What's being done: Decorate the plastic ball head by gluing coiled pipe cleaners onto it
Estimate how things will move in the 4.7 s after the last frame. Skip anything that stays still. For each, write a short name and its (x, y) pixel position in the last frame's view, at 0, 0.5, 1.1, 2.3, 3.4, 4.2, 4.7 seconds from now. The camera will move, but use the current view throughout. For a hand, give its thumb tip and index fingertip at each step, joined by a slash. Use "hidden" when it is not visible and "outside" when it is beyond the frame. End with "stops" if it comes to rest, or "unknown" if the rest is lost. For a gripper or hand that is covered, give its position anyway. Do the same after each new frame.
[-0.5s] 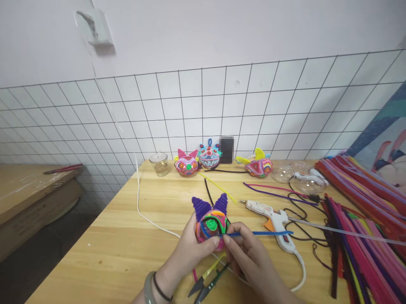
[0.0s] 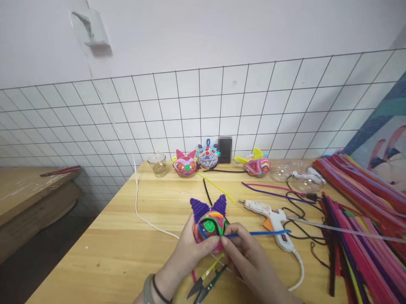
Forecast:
blue pipe cleaner: (249, 234) (250, 234) (256, 237) (259, 238) (259, 239) (267, 241) (266, 239)
left hand: (219, 237)/(213, 212) (213, 229)/(205, 210) (212, 229)/(206, 211) (211, 228)/(206, 209) (211, 228)/(207, 210) (214, 234)/(209, 213) (215, 235)/(210, 212)

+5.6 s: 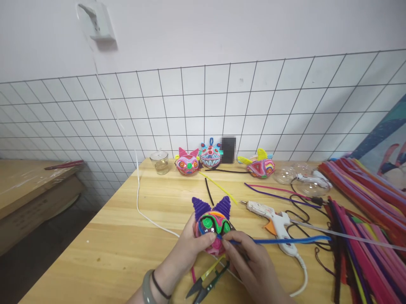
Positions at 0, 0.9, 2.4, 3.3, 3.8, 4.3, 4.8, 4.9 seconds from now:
decorated ball head with purple ears: (213, 227) (214, 229) (214, 230) (215, 230) (214, 230) (188, 208) (182, 205) (180, 205)
blue pipe cleaner: (271, 241) (267, 239) (265, 237) (263, 234) (264, 234) (221, 200) (224, 191) (219, 192)
large black scissors: (231, 226) (231, 226) (231, 226) (231, 226) (231, 226) (231, 226) (237, 244) (236, 243)
left hand: (218, 235)/(213, 212) (219, 237)/(215, 213) (219, 234)/(217, 216) (217, 229)/(217, 213) (221, 237)/(215, 215) (190, 206)/(188, 202) (185, 202)/(179, 194) (186, 204)/(178, 194)
right hand: (224, 244)/(219, 246) (223, 240)/(222, 246) (226, 237)/(223, 244) (224, 237)/(224, 246) (222, 238)/(223, 245) (246, 231)/(238, 230) (251, 258)/(244, 254) (251, 258)/(238, 247)

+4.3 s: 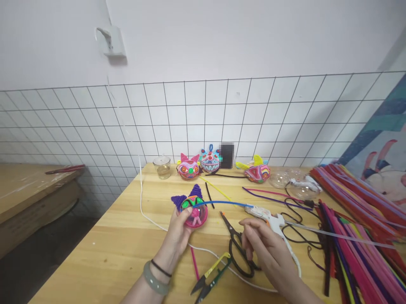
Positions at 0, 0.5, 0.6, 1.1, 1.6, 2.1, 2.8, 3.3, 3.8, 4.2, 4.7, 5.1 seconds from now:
decorated ball head with purple ears: (192, 209) (186, 206) (185, 206) (185, 205) (189, 207) (199, 213) (207, 219) (209, 223) (207, 224) (202, 215) (204, 217) (206, 219)
blue pipe cleaner: (222, 202) (222, 196) (217, 197) (207, 200) (213, 197) (236, 207) (234, 215) (242, 219) (240, 226) (235, 220) stops
large black scissors: (237, 243) (237, 243) (236, 242) (246, 246) (223, 244) (222, 242) (227, 239) (228, 238) (227, 236) (239, 229) (238, 242) (238, 241)
left hand: (194, 207)/(192, 204) (189, 204)/(183, 197) (191, 205)/(182, 196) (193, 207)/(181, 196) (192, 205)/(185, 197) (202, 211)/(196, 202) (213, 219)/(206, 203) (216, 224)/(212, 209) (215, 223)/(210, 211) (208, 216)/(201, 202) (206, 216)/(202, 204) (207, 220)/(204, 205)
right hand: (245, 228)/(238, 228) (250, 256)/(244, 253) (250, 257)/(238, 247) (250, 263)/(240, 233) (221, 254)/(215, 230) (222, 247)/(216, 226) (229, 241)/(223, 224) (228, 240)/(223, 225) (234, 240)/(225, 230) (236, 231)/(238, 225) (245, 246)/(239, 232) (240, 234)/(237, 232)

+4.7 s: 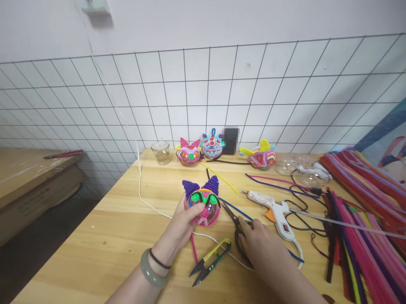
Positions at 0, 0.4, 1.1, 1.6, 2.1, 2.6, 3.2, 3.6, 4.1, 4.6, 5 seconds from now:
decorated ball head with purple ears: (204, 204) (205, 206) (209, 207) (205, 199) (204, 199) (204, 199) (204, 201) (205, 202) (211, 208) (216, 212) (216, 213)
blue pipe cleaner: (246, 216) (246, 216) (239, 217) (260, 213) hidden hidden hidden hidden (256, 215) (263, 216) hidden
large black scissors: (239, 229) (239, 229) (244, 244) stops
left hand: (206, 204)/(202, 191) (207, 209)/(204, 192) (216, 221)/(207, 191) (209, 208)/(203, 189) (205, 205)/(204, 194) (209, 208)/(206, 191) (208, 209)/(204, 191) (208, 210)/(206, 193) (214, 217)/(212, 199) (217, 222)/(216, 202) (223, 229)/(217, 200)
right hand: (245, 232)/(240, 219) (240, 221)/(237, 219) (242, 215)/(237, 218) (247, 213)/(241, 210) (245, 226)/(237, 217) (241, 232)/(230, 219) (238, 232)/(228, 225) (235, 232)/(226, 225) (236, 224)/(231, 227) (237, 221)/(230, 222) (236, 222)/(230, 224)

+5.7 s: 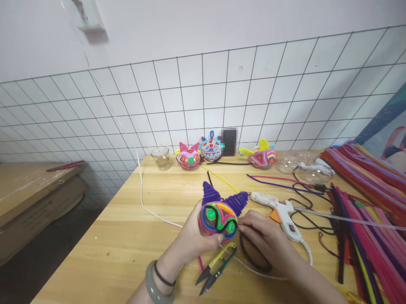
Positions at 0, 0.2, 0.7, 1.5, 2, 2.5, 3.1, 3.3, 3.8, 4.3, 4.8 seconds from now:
blue pipe cleaner: (232, 236) (232, 235) (233, 235) (233, 230) (232, 228) (233, 228) (235, 225) (233, 225) (234, 226) (237, 238) (236, 237)
left hand: (228, 237)/(220, 205) (229, 236)/(220, 204) (228, 236)/(221, 207) (225, 229)/(218, 204) (227, 227)/(217, 203) (228, 227)/(218, 203) (222, 221)/(220, 206) (222, 222)/(222, 207) (224, 225)/(222, 208) (236, 241)/(219, 204) (234, 239)/(218, 205)

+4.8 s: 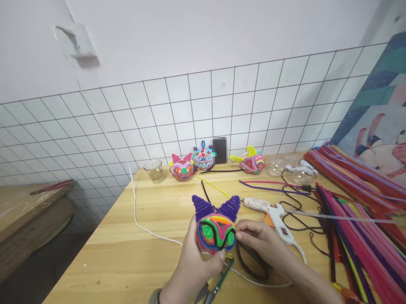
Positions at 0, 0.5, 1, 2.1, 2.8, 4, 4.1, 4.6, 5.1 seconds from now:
decorated ball head with purple ears: (216, 230) (215, 227) (218, 230) (219, 232) (219, 231) (168, 206) (169, 205) (177, 207) (186, 206)
blue pipe cleaner: (231, 247) (230, 240) (235, 242) (235, 243) (236, 241) (247, 240) (238, 236) (232, 241) (232, 241)
left hand: (228, 250)/(212, 215) (219, 241)/(210, 216) (223, 244)/(216, 218) (226, 245)/(220, 221) (224, 244)/(220, 219) (174, 204)/(169, 197) (173, 204)/(169, 197) (181, 205)/(179, 201) (195, 215)/(185, 200)
right hand: (234, 234)/(234, 241) (233, 233)/(234, 241) (236, 233)/(237, 239) (235, 237)/(236, 242) (234, 237)/(236, 242) (225, 219)/(220, 210) (217, 217)/(211, 209) (268, 220)/(272, 227) unknown

